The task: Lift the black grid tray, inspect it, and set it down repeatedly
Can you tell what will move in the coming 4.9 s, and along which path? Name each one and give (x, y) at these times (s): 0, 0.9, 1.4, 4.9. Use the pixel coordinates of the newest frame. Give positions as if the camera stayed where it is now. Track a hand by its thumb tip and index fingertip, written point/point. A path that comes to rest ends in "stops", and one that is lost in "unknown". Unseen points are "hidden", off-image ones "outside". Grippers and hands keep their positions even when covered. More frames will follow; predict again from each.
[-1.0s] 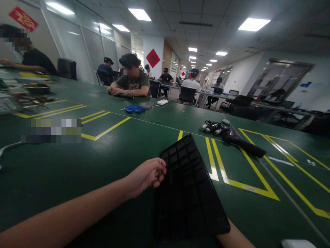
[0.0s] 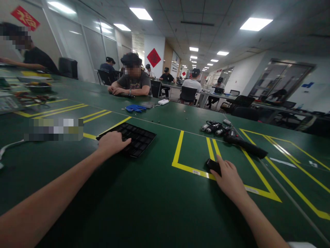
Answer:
black grid tray: (129, 139) (130, 141) (130, 141) (187, 193)
left hand: (130, 138)/(121, 140) (179, 240)/(195, 209) unknown

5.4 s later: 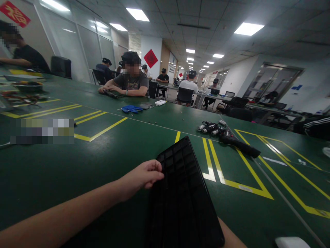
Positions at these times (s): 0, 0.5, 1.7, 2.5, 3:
black grid tray: (176, 182) (171, 171) (126, 143) (126, 143) (129, 144)
left hand: (162, 178)/(162, 173) (155, 168)/(153, 161) (155, 170)/(164, 162) (147, 173)/(154, 171) (128, 139)/(122, 138)

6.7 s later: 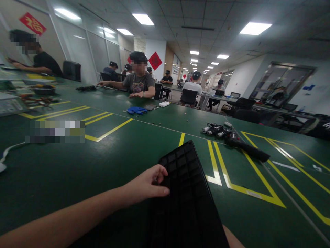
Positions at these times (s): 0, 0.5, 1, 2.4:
black grid tray: (186, 196) (173, 179) (120, 142) (117, 143)
left hand: (168, 192)/(167, 179) (156, 175)/(154, 166) (122, 142)/(111, 146) unknown

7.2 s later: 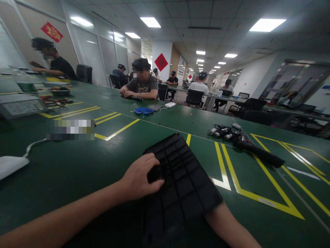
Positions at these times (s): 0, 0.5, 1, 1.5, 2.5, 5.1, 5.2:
black grid tray: (178, 183) (125, 143) (123, 144) (123, 144) (126, 144) (175, 188) (175, 189)
left hand: (159, 179)/(158, 168) (125, 140)/(116, 143) (157, 184)/(172, 177) (175, 243)/(191, 230) (126, 145)/(117, 144) (160, 173)/(155, 178) (160, 175)/(157, 179)

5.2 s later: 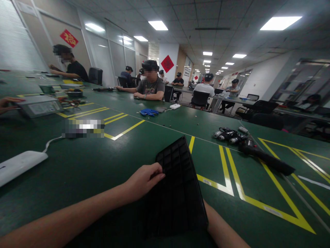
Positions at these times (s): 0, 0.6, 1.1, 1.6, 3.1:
black grid tray: (177, 189) (178, 190) (138, 146) (125, 146) (125, 146)
left hand: (163, 175)/(160, 179) (163, 189)/(165, 173) (135, 148)/(128, 147) (136, 150)/(144, 146) (128, 144)/(129, 145)

